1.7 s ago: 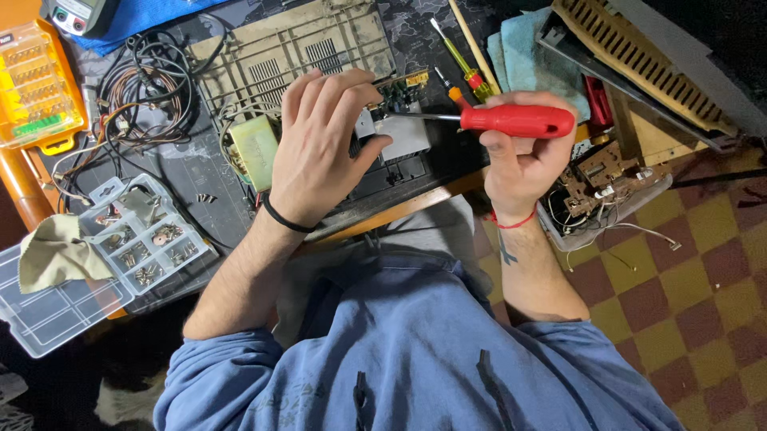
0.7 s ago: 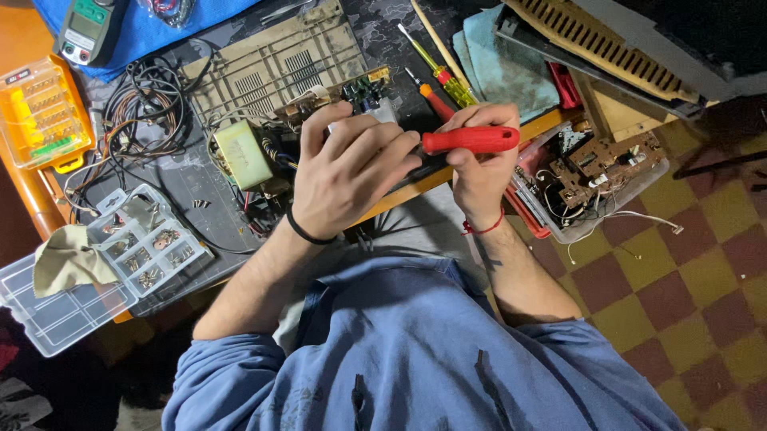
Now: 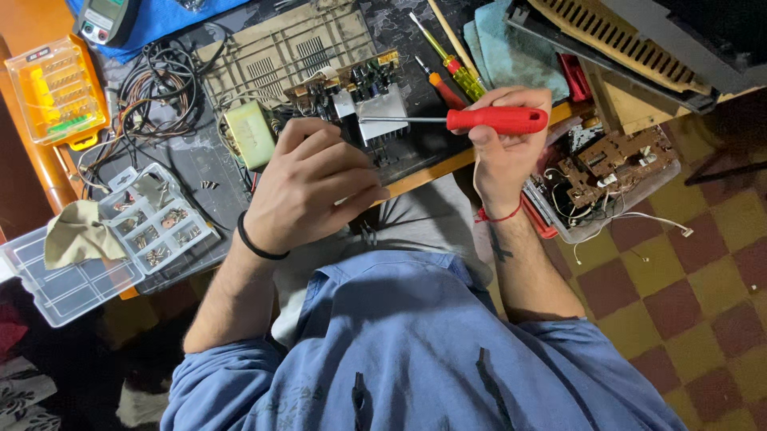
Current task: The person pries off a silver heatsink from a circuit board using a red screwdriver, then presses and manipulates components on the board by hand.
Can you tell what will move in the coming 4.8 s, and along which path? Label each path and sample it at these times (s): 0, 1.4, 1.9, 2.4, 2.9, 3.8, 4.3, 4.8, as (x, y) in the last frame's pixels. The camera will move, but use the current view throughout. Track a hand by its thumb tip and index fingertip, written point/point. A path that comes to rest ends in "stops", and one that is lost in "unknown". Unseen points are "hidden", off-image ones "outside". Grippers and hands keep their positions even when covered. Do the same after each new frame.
red-handled screwdriver: (463, 120) (452, 91) (449, 97) (446, 107) (446, 114) (442, 111) (444, 107) (455, 107)
circuit board with silver heatsink: (345, 96) (348, 83) (346, 78) stops
left hand: (387, 183)/(375, 184) (372, 117)/(358, 62) (368, 109)/(356, 56) (367, 107)/(355, 59) (365, 106)/(354, 61) (368, 105)/(351, 83) (373, 107)/(357, 98) (375, 109)/(355, 88)
right hand: (481, 126)/(507, 102) (461, 109)/(489, 73) (457, 117)/(484, 89) (454, 130)/(480, 101) (458, 134)/(478, 115) (452, 131)/(472, 110) (452, 130)/(477, 104) (465, 128)/(493, 100)

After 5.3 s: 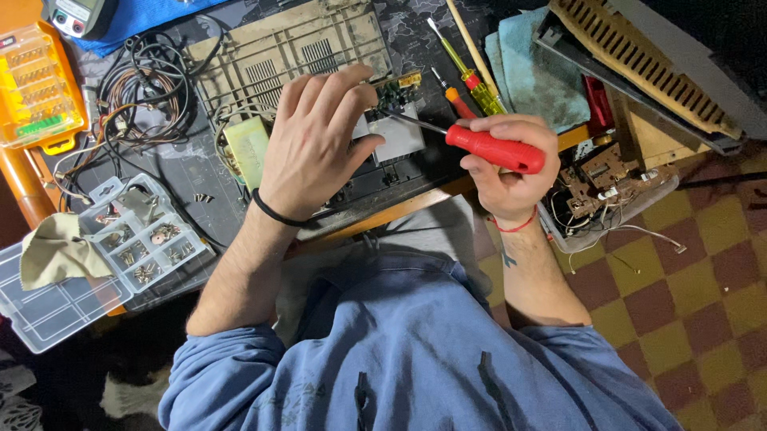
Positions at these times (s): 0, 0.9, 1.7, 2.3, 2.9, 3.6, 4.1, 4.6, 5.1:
red-handled screwdriver: (463, 138) (463, 137) (471, 127) (474, 123) (478, 126) (480, 117) (477, 124) (466, 138) (464, 132)
left hand: (389, 138)/(367, 107) (389, 142)/(369, 107) (388, 142)/(369, 107) (389, 142)/(368, 108) (390, 141)/(369, 111) (374, 117)/(358, 115) (360, 109)/(346, 116) (352, 109)/(342, 119) (333, 100)/(333, 115)
right hand: (466, 161)/(500, 133) (466, 162)/(503, 128) (483, 146)/(513, 113) (492, 134)/(519, 113) (497, 141)/(521, 116) (522, 117)/(530, 98) (513, 143)/(532, 106) (484, 159)/(536, 122) (473, 152)/(514, 122)

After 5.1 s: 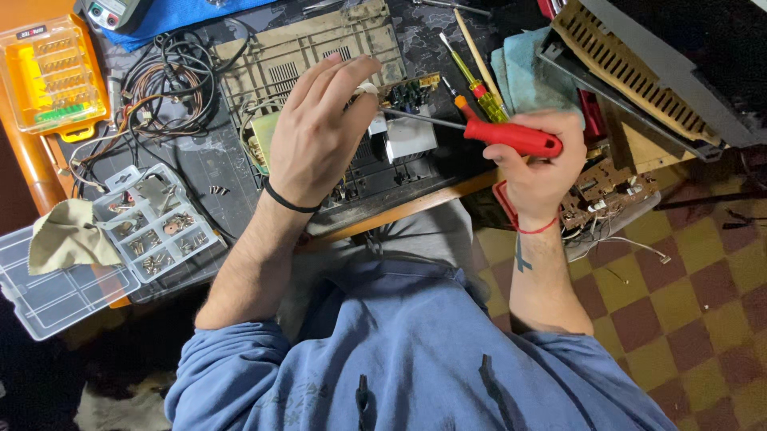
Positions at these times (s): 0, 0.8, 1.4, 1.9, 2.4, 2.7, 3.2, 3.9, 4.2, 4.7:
red-handled screwdriver: (477, 129) (469, 119) (452, 131) (470, 134) (488, 143) (483, 143) (485, 145) (507, 149) (501, 148) (495, 151)
circuit board with silver heatsink: (383, 107) (384, 108) (375, 106) (379, 106) (376, 101) (367, 102) (374, 102) (381, 104) (380, 101) (383, 96)
left hand: (362, 93)/(360, 107) (387, 108)/(383, 111) (393, 129)/(381, 82) (380, 153)/(375, 89) (380, 115)/(372, 63) (367, 99)/(350, 55) (397, 159)/(394, 104) (386, 89)/(368, 50) (387, 78)/(366, 45) (382, 64)/(371, 51)
right hand: (486, 147)/(523, 121) (467, 126)/(473, 111) (459, 135)/(451, 122) (476, 139)/(467, 128) (495, 149)/(485, 135) (489, 149)/(482, 136) (493, 151)/(484, 137) (525, 164)/(529, 148) (518, 163)/(522, 149) (507, 166)/(513, 155)

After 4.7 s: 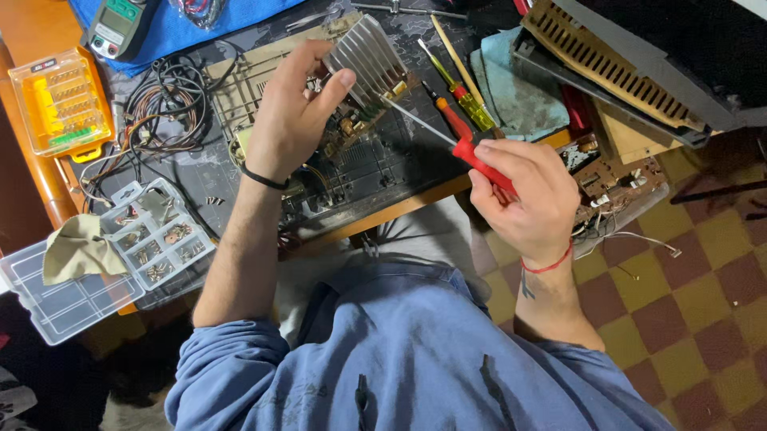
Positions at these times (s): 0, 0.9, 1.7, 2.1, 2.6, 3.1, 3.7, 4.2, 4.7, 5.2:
red-handled screwdriver: (463, 150) (423, 158) (408, 165) (412, 169) (413, 165) (421, 168) (430, 168) (449, 167) (450, 150) (452, 149)
left hand: (348, 74)/(341, 62) (348, 86)/(338, 61) (353, 95)/(345, 79) (359, 104)/(348, 81) (372, 109)/(357, 93) (370, 105)/(357, 89) (365, 99)/(353, 81) (368, 114)/(361, 95) (374, 123)/(373, 91) (358, 110)/(357, 105)
right hand: (476, 163)/(478, 152) (417, 188)/(447, 170) (406, 198)/(416, 184) (403, 197)/(426, 187) (402, 193)/(431, 172) (421, 182)/(436, 170) (431, 183)/(449, 170) (457, 185)/(472, 168) (466, 160)/(474, 149) (467, 162)/(477, 146)

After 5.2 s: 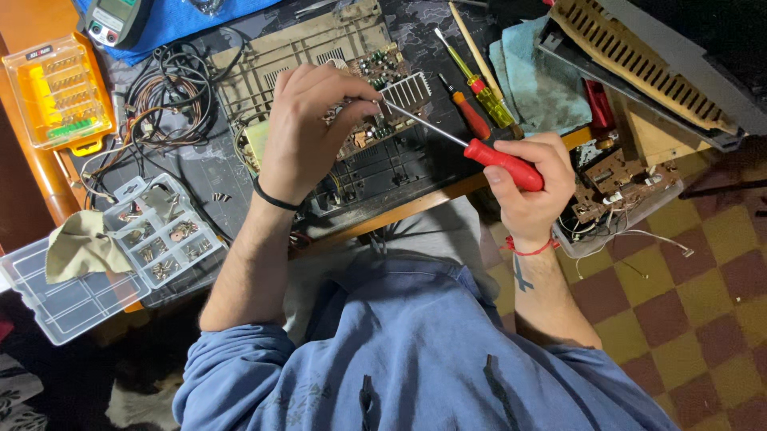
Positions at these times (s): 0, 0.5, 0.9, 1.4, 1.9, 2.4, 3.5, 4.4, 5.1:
red-handled screwdriver: (473, 150) (466, 150) (472, 147) (467, 147) (458, 142) (455, 152) (491, 164) (459, 165) (444, 161)
left hand: (377, 108)/(375, 103) (376, 97)/(372, 104) (374, 102)/(372, 104) (375, 102)/(371, 102) (358, 91)/(366, 104) (376, 106)/(376, 97) (377, 97)/(363, 84) (365, 80)/(353, 78) (365, 78)/(352, 77)
right hand: (490, 164)/(500, 147) (472, 167)/(491, 148) (478, 164)/(497, 147) (470, 164)/(491, 146) (475, 150)/(463, 133) (461, 168)/(465, 146) (501, 177)/(512, 162) (464, 180)/(471, 173) (447, 175)/(455, 169)

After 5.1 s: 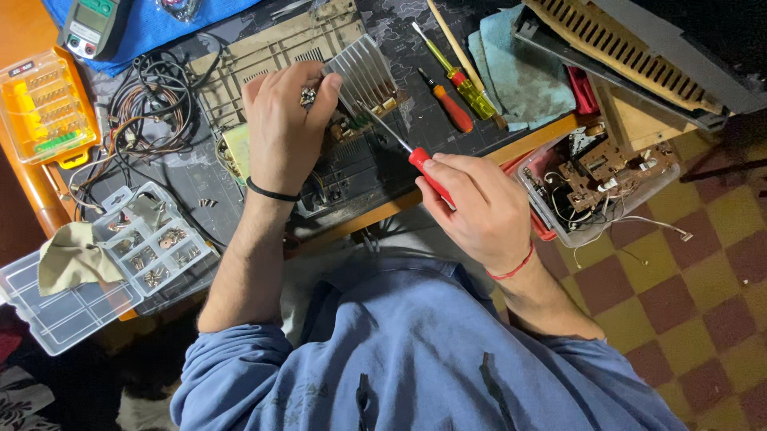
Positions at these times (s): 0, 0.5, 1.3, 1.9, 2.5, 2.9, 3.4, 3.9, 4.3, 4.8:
red-handled screwdriver: (419, 158) (411, 157) (401, 162) (395, 163) (404, 161) (405, 162) (408, 162) (416, 163) stops
left hand: (336, 79)/(327, 79) (338, 78)/(326, 78) (339, 81)/(328, 80) (340, 82)/(329, 83) (345, 85)/(332, 83) (347, 85)/(333, 85) (354, 88)/(336, 86) (358, 99)/(340, 86) (360, 99)/(345, 87) (358, 104)/(347, 87)
right hand: (424, 172)/(431, 166) (415, 176)/(417, 165) (397, 188)/(405, 180) (390, 189)/(398, 179) (390, 187)/(419, 176) (387, 197)/(425, 176) (411, 194)/(437, 179) (419, 192)/(441, 165) (421, 184)/(438, 172) (421, 188)/(434, 175)

